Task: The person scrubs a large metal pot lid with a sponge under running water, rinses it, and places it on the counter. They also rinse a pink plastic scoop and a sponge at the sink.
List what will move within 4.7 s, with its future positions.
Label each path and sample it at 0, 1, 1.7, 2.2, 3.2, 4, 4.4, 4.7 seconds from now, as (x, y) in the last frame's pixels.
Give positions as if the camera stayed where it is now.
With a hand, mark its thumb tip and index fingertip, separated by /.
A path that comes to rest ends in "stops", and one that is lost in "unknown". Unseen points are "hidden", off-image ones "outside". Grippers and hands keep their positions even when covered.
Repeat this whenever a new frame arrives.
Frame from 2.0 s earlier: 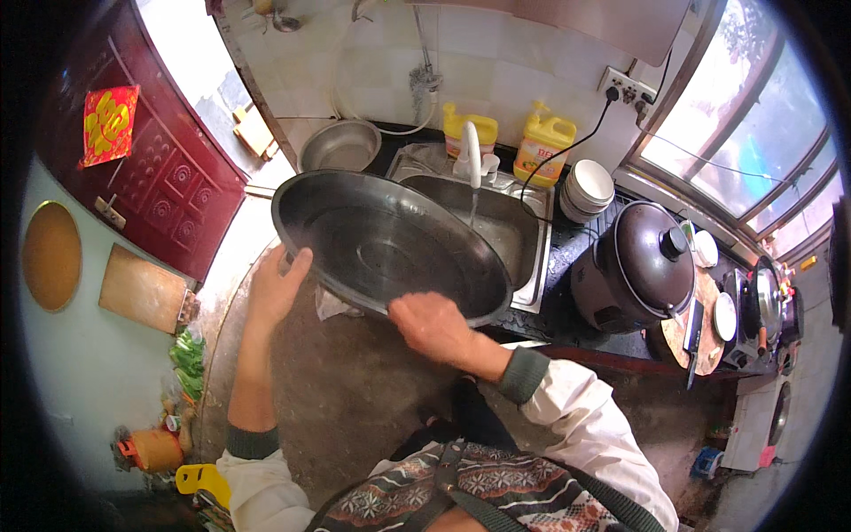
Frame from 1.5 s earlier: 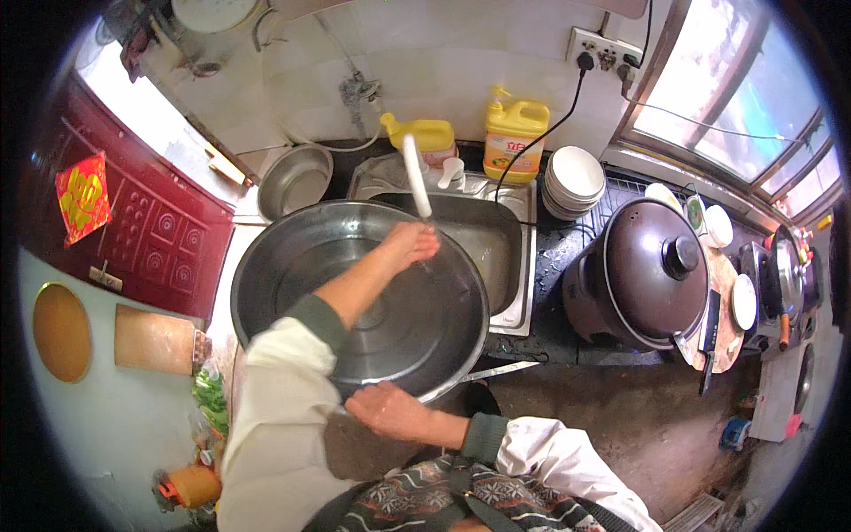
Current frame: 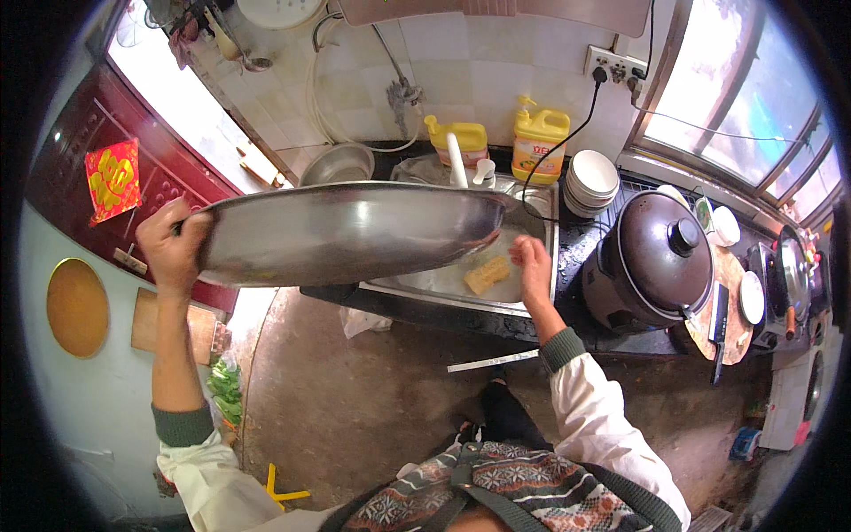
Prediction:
large steel pot lid: (348, 235) (296, 218) (283, 211) (282, 230) (326, 257) (291, 221) (278, 246) (291, 238)
yellow loofah sponge: (487, 275) (487, 275) (487, 275) (487, 275) (443, 178) (427, 181) (255, 140) (407, 148)
left hand: (207, 209)/(185, 230) (200, 250)/(209, 286) (161, 302)/(169, 288) (163, 299)/(177, 290) (191, 284)/(209, 282) (171, 301)/(191, 295) (186, 287)/(203, 318) (174, 291)/(197, 299)
right hand: (520, 242)/(517, 239) (313, 122)/(324, 100) (349, 67)/(350, 81) (419, 243)/(423, 222) (447, 208)/(455, 190) (430, 190)/(433, 175) (322, 163)/(288, 147) (416, 172)/(416, 142)

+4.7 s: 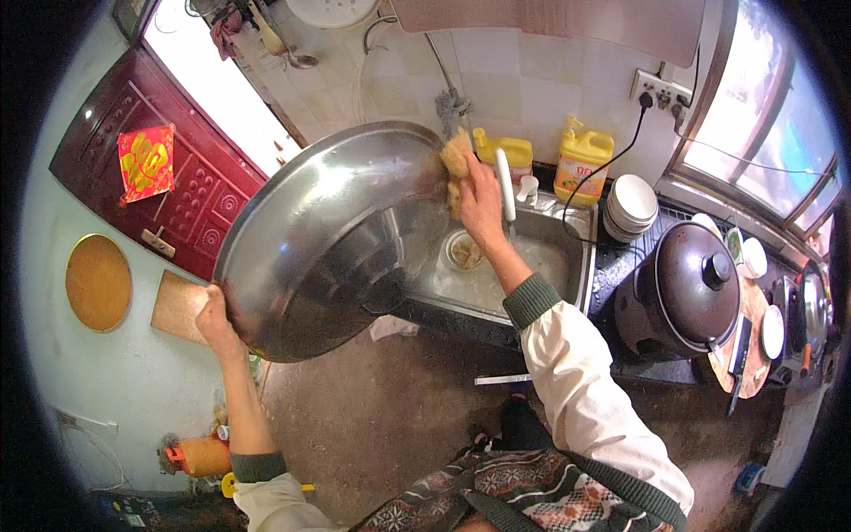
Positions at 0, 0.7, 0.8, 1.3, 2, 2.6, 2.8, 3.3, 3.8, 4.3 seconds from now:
large steel pot lid: (332, 242) (331, 234) (337, 250) (356, 283) (212, 359) (324, 428) (397, 443) (620, 514) outside hidden
yellow loofah sponge: (457, 162) (512, 280) (503, 275) (495, 281) (495, 281) (495, 281) (495, 281) (495, 281) (495, 281) hidden
red cabinet door with silver edge: (504, 379) (504, 379) (504, 379) (504, 379) (504, 379) (532, 373) (540, 373) (540, 373) (540, 373) hidden
left hand: (207, 285)/(230, 294) (231, 332)/(250, 325) (243, 342)/(262, 331) (281, 369)/(298, 360) (172, 438)/(182, 430) (283, 420)/(278, 428) (361, 428)/(346, 428) (598, 515)/(575, 505) outside (773, 441)/(761, 455)
right hand: (462, 186)/(464, 156) (511, 272)/(519, 273) (505, 266)/(512, 267) (525, 244)/(513, 215) (480, 328)/(481, 302) (456, 408)/(458, 389) (484, 467)/(489, 468) (608, 524)/(603, 519) outside (736, 524)/(735, 520)

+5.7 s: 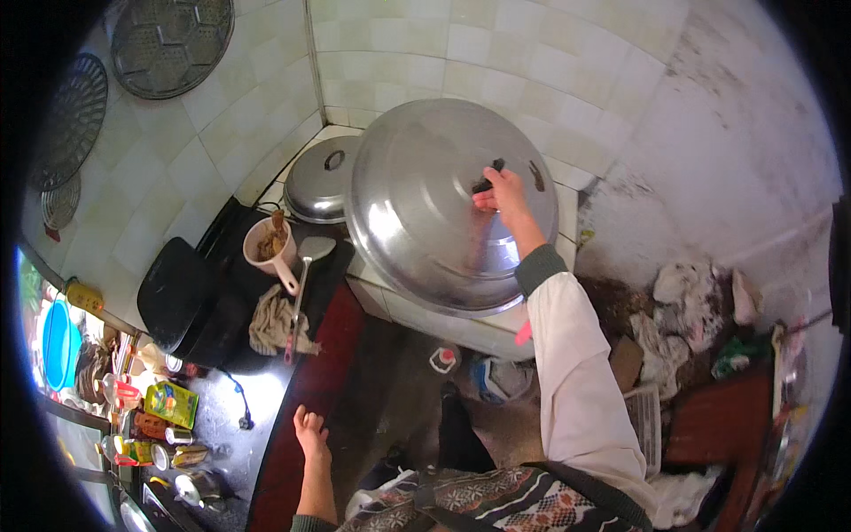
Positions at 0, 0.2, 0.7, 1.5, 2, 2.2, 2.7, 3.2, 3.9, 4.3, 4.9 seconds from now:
large steel pot lid: (452, 206) (461, 192) (469, 221) (469, 222) (469, 222) (465, 227) (475, 229) (474, 227) (475, 230) (457, 223) (457, 223)
bright pink plastic water scoop: (525, 331) (525, 331) (525, 331) (547, 304) (441, 308) (325, 379) (225, 440) (217, 441) (210, 431) stops
metal spatula with red handle: (302, 286) (302, 286) (302, 286) (302, 286) (302, 286) (302, 286) (302, 286) (302, 286) (302, 286) (311, 277) (337, 263)
left hand: (311, 414)/(306, 407) (331, 407)/(331, 410) (349, 394)/(350, 398) (535, 350)/(529, 357) (429, 379)/(421, 375) (361, 442)/(355, 442) (291, 472)/(295, 475) (238, 474)/(253, 476) (300, 345)/(286, 341) (312, 326)/(301, 324) (293, 334)/(274, 317)
right hand: (485, 168)/(485, 179) (486, 171)/(486, 180) (482, 201)/(483, 208) (568, 294)/(575, 287) (518, 235)/(515, 240) (486, 206)/(483, 208) (498, 198)/(498, 202) (489, 211)/(491, 208) (494, 211)/(500, 210) (434, 254)/(431, 249) (345, 299)/(346, 303)

